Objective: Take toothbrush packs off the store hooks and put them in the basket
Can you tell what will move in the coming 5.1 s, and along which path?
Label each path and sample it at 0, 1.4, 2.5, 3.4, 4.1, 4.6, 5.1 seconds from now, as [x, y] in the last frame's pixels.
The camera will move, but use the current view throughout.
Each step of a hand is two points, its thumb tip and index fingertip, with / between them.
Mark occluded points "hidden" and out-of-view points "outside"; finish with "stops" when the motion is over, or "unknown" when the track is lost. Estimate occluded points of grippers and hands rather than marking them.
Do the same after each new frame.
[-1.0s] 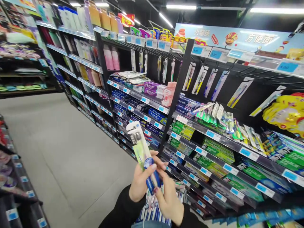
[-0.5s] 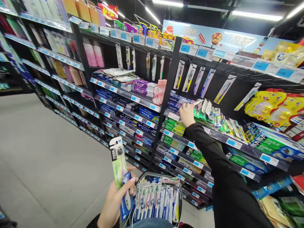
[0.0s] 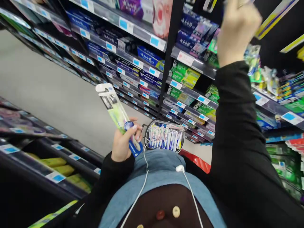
white, green and blue toothbrush pack: [120, 119] [145, 117] [140, 116] [140, 117] [144, 122] [140, 123] [143, 123]
white, green and blue toothbrush pack: hidden [138, 119] [132, 118] hidden hidden [134, 124] [138, 125]
purple-green pack with yellow toothbrush: hidden hidden [233, 21] [161, 121] [175, 115] [165, 125] [160, 127]
purple-green pack with pink toothbrush: hidden hidden hidden [158, 120] [159, 130] [153, 126] [153, 129]
left hand: [138, 127]/[137, 120] [155, 127]/[153, 120] [151, 121]/[148, 117] [159, 129]/[155, 117] [159, 129]/[156, 124] [157, 126]/[152, 119] [158, 128]/[155, 123]

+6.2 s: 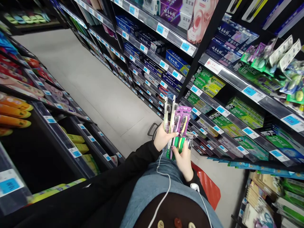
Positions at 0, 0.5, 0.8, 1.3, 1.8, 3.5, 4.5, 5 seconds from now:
white, green and blue toothbrush pack: [171, 124] [175, 126] [179, 134] [180, 138] [178, 139] hidden hidden hidden
white, green and blue toothbrush pack: [166, 122] [170, 127] [173, 133] [173, 136] [170, 136] hidden hidden hidden
purple-green pack with yellow toothbrush: [183, 130] [188, 131] [195, 133] [194, 133] [193, 134] [172, 137] [169, 132] [172, 128]
purple-green pack with pink toothbrush: [175, 132] [179, 139] [185, 140] [186, 142] [185, 142] [166, 135] [162, 129] [165, 125]
left hand: [179, 134]/[173, 124] [182, 137]/[182, 131] [182, 148]/[185, 141] [177, 137]/[182, 142] [177, 141]/[179, 138] [174, 134]/[175, 129] [171, 131]/[167, 123] [173, 129]/[169, 121]
right hand: [174, 146]/[177, 142] [180, 143]/[182, 138] [185, 142]/[187, 138] [181, 144]/[188, 135] [180, 145]/[188, 136] [173, 141]/[176, 143] unknown

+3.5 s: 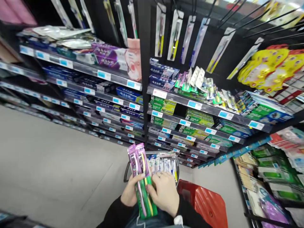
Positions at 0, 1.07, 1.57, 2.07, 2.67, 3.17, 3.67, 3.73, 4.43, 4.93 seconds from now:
purple-green pack with yellow toothbrush: [146, 180] [141, 175] [144, 168] [139, 169] [147, 174] [147, 181] [145, 190] [147, 192] [138, 203] [144, 199]
purple-green pack with pink toothbrush: [138, 182] [131, 176] [134, 169] [130, 172] [140, 176] [140, 184] [138, 192] [140, 194] [132, 204] [138, 200]
white, green and blue toothbrush pack: hidden hidden hidden [207, 69] [176, 149] [160, 170] [161, 171] [163, 171] [170, 169] [169, 169]
white, green and blue toothbrush pack: hidden hidden hidden [201, 72] [164, 151] [151, 173] [151, 177] [152, 178] [146, 187] [149, 183]
white and blue pack with pink toothbrush: hidden hidden hidden [204, 69] [171, 151] [156, 172] hidden hidden hidden hidden
left hand: [147, 175]/[147, 167] [142, 175]/[137, 164] [144, 169]/[140, 160] [139, 167]/[139, 159] [145, 172]/[151, 166] [145, 180]/[148, 177] [143, 189]/[147, 186] [144, 189]/[148, 186] [135, 200]/[136, 195] [142, 199]/[142, 195]

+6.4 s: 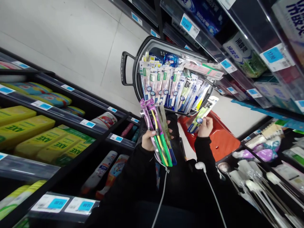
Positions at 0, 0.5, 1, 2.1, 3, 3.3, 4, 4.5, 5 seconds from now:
purple-green pack with yellow toothbrush: [159, 133] [158, 137] [159, 136] [193, 126] [198, 99] stops
purple-green pack with pink toothbrush: [152, 133] [152, 136] [150, 136] [157, 132] [158, 134] [159, 133] [167, 133] [157, 129] [159, 130]
white, green and blue toothbrush pack: [202, 115] [199, 98] [199, 95] [199, 95] hidden hidden hidden hidden hidden
white and blue pack with pink toothbrush: [165, 133] [165, 136] [164, 135] [168, 133] [169, 134] [169, 134] [176, 136] [195, 102] [194, 99]
left hand: [156, 132]/[167, 123] [156, 136]/[164, 127] [158, 138]/[166, 126] [165, 141]/[173, 128] [165, 141]/[173, 128] [165, 141]/[174, 128] [175, 141]/[175, 135] [164, 133]/[163, 127] [166, 134]/[165, 128]
right hand: [205, 117]/[205, 119] [203, 96]/[202, 98] [183, 119]/[184, 121] [192, 128]/[193, 127] [195, 100]/[201, 100] [196, 103]/[201, 104] [178, 133]/[177, 134] [199, 102]/[198, 103] [199, 98]/[199, 99]

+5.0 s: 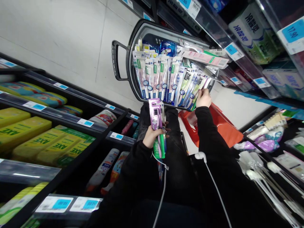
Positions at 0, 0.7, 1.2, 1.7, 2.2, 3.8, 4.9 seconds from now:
white, green and blue toothbrush pack: hidden [172, 134] [189, 114] [193, 90] [191, 88] hidden hidden
white, green and blue toothbrush pack: hidden hidden hidden hidden hidden [159, 123] [182, 89]
purple-green pack with pink toothbrush: [158, 129] [163, 133] [160, 131] [150, 126] [160, 127] [193, 89] [193, 89]
left hand: [166, 132]/[165, 125] [170, 144]/[170, 135] [164, 142]/[166, 134] [157, 133]/[158, 127] [170, 133]/[168, 126] unknown
right hand: [200, 90]/[200, 92] [174, 124]/[173, 124] [197, 108]/[196, 112] [197, 86]/[196, 89] [168, 123]/[169, 123] [167, 127]/[169, 124] [181, 97]/[183, 97]

